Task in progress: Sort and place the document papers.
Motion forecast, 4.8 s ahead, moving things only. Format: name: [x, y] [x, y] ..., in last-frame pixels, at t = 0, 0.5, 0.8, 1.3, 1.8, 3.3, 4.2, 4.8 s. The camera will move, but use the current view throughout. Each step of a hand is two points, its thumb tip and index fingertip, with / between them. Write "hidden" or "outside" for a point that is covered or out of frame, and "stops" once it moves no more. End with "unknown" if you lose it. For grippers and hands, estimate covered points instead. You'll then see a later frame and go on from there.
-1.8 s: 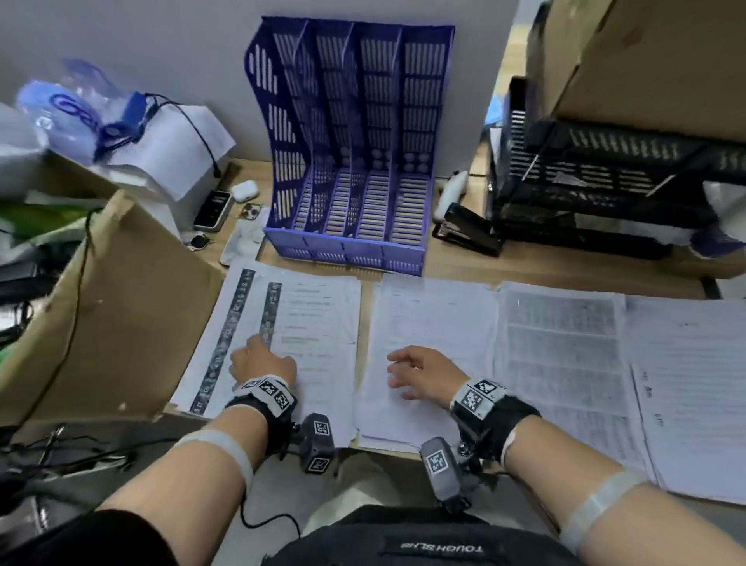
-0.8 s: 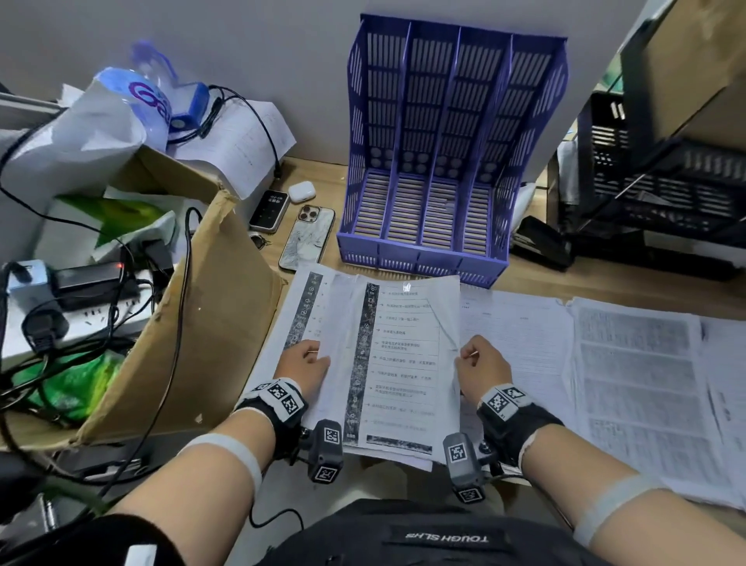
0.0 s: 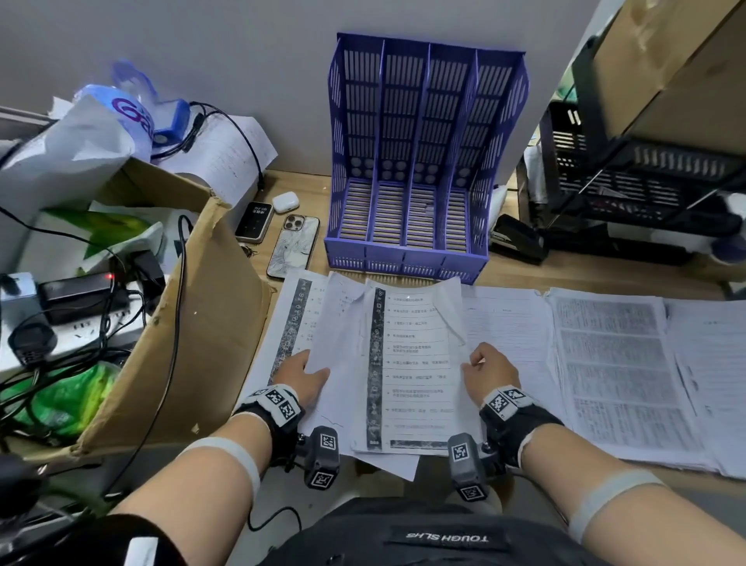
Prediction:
stack of printed papers with black stripe: [294, 327] [294, 327] [294, 327] [321, 347] [321, 323] [373, 335] [381, 349] [370, 374]
creased printed document with black stripe: [410, 366] [408, 369] [407, 368] [440, 370] [426, 364] hidden hidden hidden
white sheet with a few handwritten lines: hidden hidden hidden hidden hidden [304, 301] [300, 290] [313, 256]
left hand: [326, 369]/[323, 361] [329, 358]/[313, 354] [330, 358]/[327, 361] [346, 359]/[338, 358] [264, 331]/[273, 333] [327, 349]/[318, 345] [260, 300]/[270, 301] [244, 266]/[249, 254]
right hand: [471, 365]/[475, 369] [471, 367]/[471, 372] [464, 377]/[471, 379] [506, 378]/[505, 374] [483, 371]/[475, 364] [422, 339]/[418, 337] [419, 353]/[416, 339] [397, 347]/[402, 339]

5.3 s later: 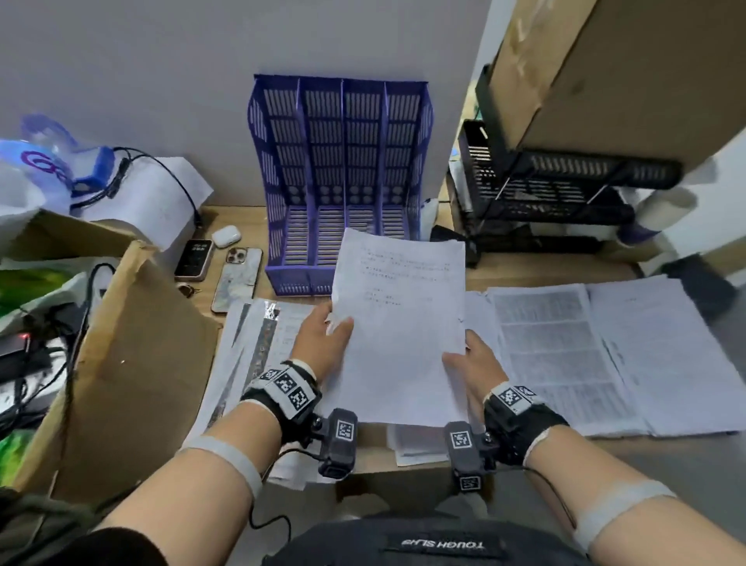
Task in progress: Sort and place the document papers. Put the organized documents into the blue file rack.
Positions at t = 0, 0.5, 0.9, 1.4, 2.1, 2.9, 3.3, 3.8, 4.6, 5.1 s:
white sheet with a few handwritten lines: [399, 327] [527, 361] [639, 354] [655, 335] stops
stack of faintly printed white papers: [476, 321] [476, 321] [476, 321] [476, 321] [450, 367] [468, 315] [447, 275] [333, 163] [422, 117] [411, 122]
left hand: [349, 318]/[352, 307] [493, 348]/[498, 349] [608, 351]/[597, 344] [538, 341]/[548, 340] [397, 368]/[385, 363] [407, 328]/[412, 309] [399, 324]/[396, 317] [300, 275]/[313, 236] [400, 262]/[389, 195] [417, 240]/[399, 210]
right hand: [446, 356]/[442, 337] [581, 400]/[588, 375] [732, 372]/[720, 354] [656, 348]/[641, 336] [482, 380]/[480, 372] [480, 343]/[478, 337] [476, 295]/[472, 287] [274, 235]/[321, 201] [428, 159]/[425, 159] [417, 151]/[411, 164]

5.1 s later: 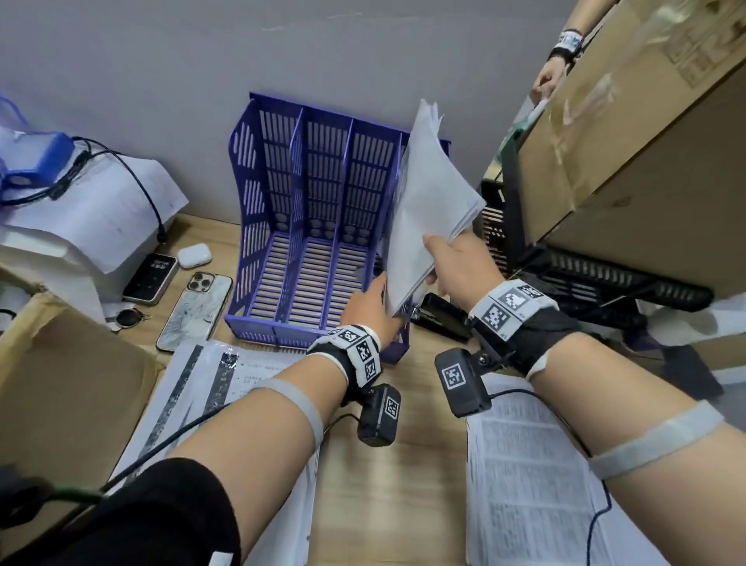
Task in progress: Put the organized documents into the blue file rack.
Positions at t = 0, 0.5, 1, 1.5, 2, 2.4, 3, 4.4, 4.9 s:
stack of printed papers with black stripe: [221, 397] [221, 397] [249, 455] [269, 459] [324, 348] [339, 377] [285, 279] [387, 196] [356, 221]
stack of faintly printed white papers: [425, 208] [430, 237] stops
left hand: [409, 319]/[395, 276] [330, 331]/[329, 320] [187, 450]/[142, 434] [217, 463]/[218, 446] [249, 403]/[252, 354] [272, 406]/[275, 395] [229, 330]/[245, 328] [364, 312]/[358, 284] [351, 298]/[347, 310]
right hand: [426, 233]/[417, 245] [382, 326]/[380, 340] [294, 460]/[302, 465] [299, 470]/[307, 455] [351, 377]/[368, 334] [338, 421]/[378, 412] [229, 381]/[305, 324] [382, 237]/[382, 258] [350, 270]/[349, 279]

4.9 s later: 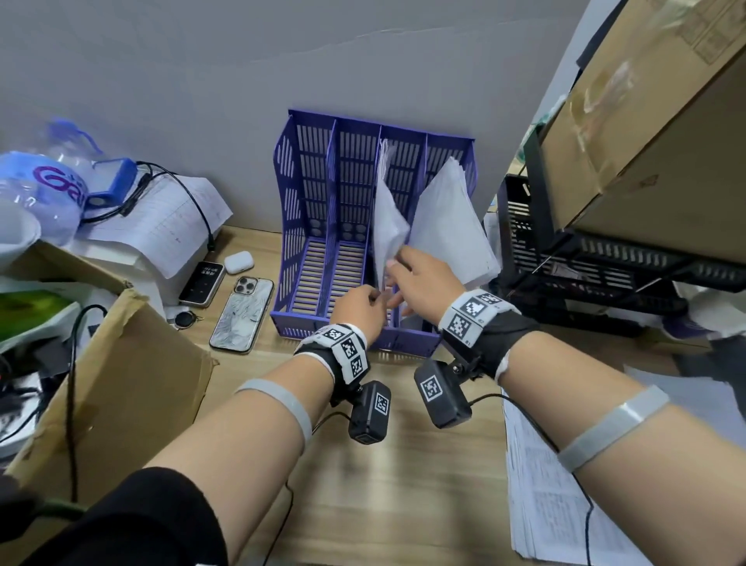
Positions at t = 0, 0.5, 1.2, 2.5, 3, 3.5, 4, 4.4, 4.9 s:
stack of printed papers with black stripe: [388, 219] [409, 249] stops
stack of densely printed papers: [559, 490] [559, 490] [608, 451] [463, 354] [357, 281] [338, 244] [372, 188] [371, 185] [340, 223]
left hand: [388, 291]/[383, 303] [480, 416]/[474, 425] [536, 441]/[532, 430] [399, 362]/[405, 381] [325, 389]/[331, 313] [350, 369]/[302, 282] [365, 311]/[321, 244] [354, 293]/[342, 265] [344, 296]/[332, 305]
right hand: [388, 262]/[386, 271] [518, 422]/[509, 411] [599, 464]/[592, 453] [422, 399]/[454, 363] [353, 326]/[355, 329] [342, 283]/[337, 260] [373, 224]/[375, 211] [367, 211]/[363, 216] [353, 278]/[340, 275]

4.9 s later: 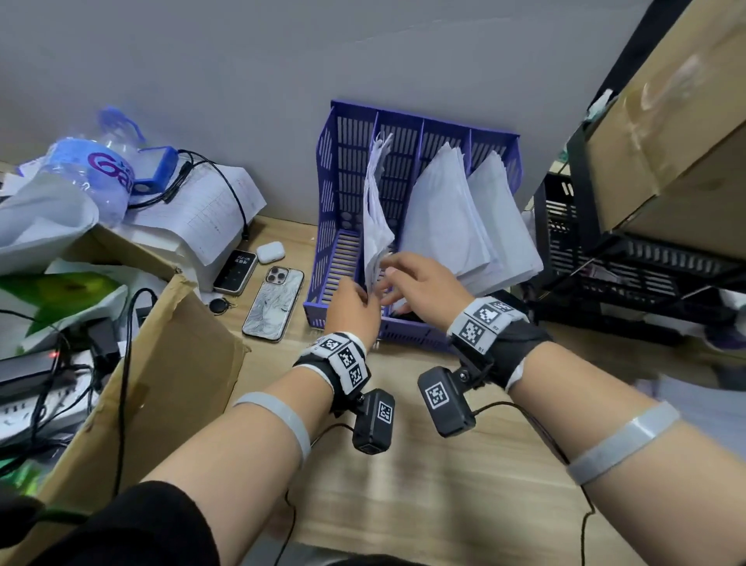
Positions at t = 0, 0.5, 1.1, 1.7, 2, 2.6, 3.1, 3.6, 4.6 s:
stack of densely printed papers: [377, 216] [397, 223] stops
thick stack of handwritten papers: [699, 406] [699, 406] outside outside outside outside outside [745, 444] [268, 255]
left hand: [377, 289]/[365, 298] [510, 407]/[508, 416] [654, 479]/[635, 460] [699, 477]/[674, 462] [667, 475]/[640, 452] [627, 414]/[616, 382] [605, 360]/[614, 378] [577, 404]/[566, 383] [284, 321]/[265, 329]
right hand: [391, 272]/[377, 268] [594, 461]/[586, 447] outside [736, 513]/outside [709, 491]/[719, 486] [714, 421]/[717, 413] [700, 405]/[703, 395] [651, 426]/[657, 430] [358, 345]/[371, 329]

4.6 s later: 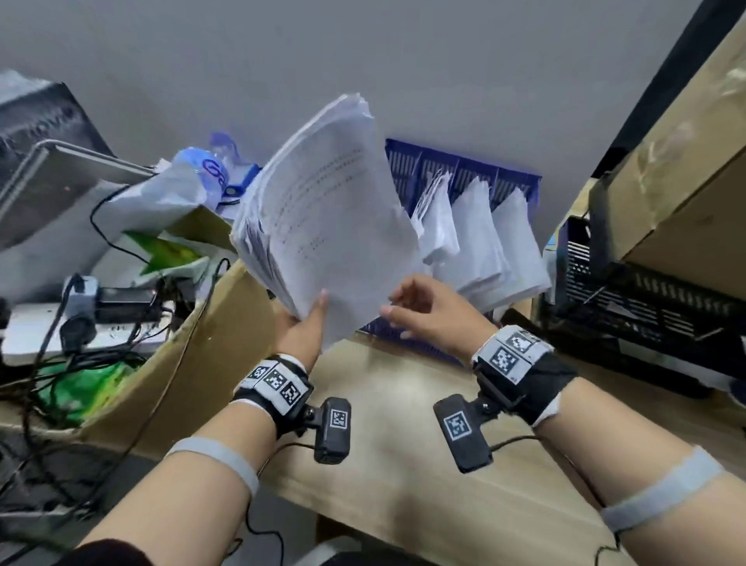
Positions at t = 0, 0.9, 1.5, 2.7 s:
thick stack of handwritten papers: [329, 222] [361, 177] [402, 191] [379, 194]
left hand: [326, 290]/[310, 296] [313, 270]/[322, 244] [374, 307]/[359, 231] [365, 272]/[362, 274]
right hand: [382, 310]/[394, 303] [271, 257]/[310, 252] [397, 237]/[389, 222] [373, 226]/[379, 242]

